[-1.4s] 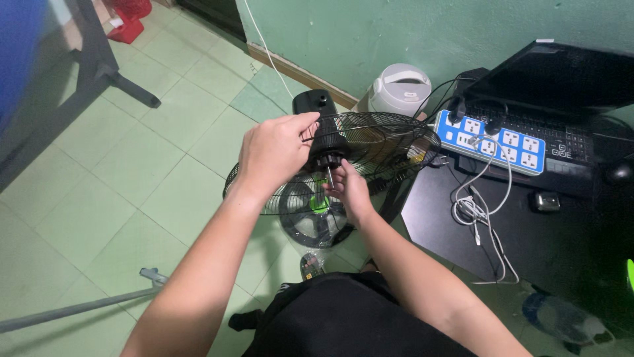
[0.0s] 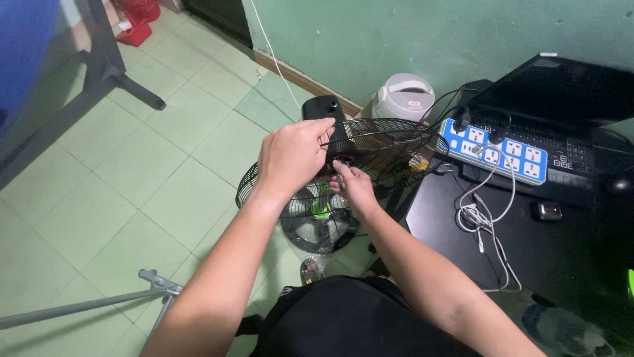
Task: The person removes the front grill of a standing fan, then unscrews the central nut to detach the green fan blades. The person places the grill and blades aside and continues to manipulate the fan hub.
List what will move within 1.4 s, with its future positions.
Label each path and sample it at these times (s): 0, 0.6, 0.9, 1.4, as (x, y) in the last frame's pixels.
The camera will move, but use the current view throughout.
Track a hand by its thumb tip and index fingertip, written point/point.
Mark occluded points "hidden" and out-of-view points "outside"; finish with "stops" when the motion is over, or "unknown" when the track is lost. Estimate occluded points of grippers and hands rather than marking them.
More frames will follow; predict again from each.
right hand: (337, 161)/(336, 173) (345, 157)/(320, 170) (344, 158)/(323, 168) (339, 161)/(328, 172)

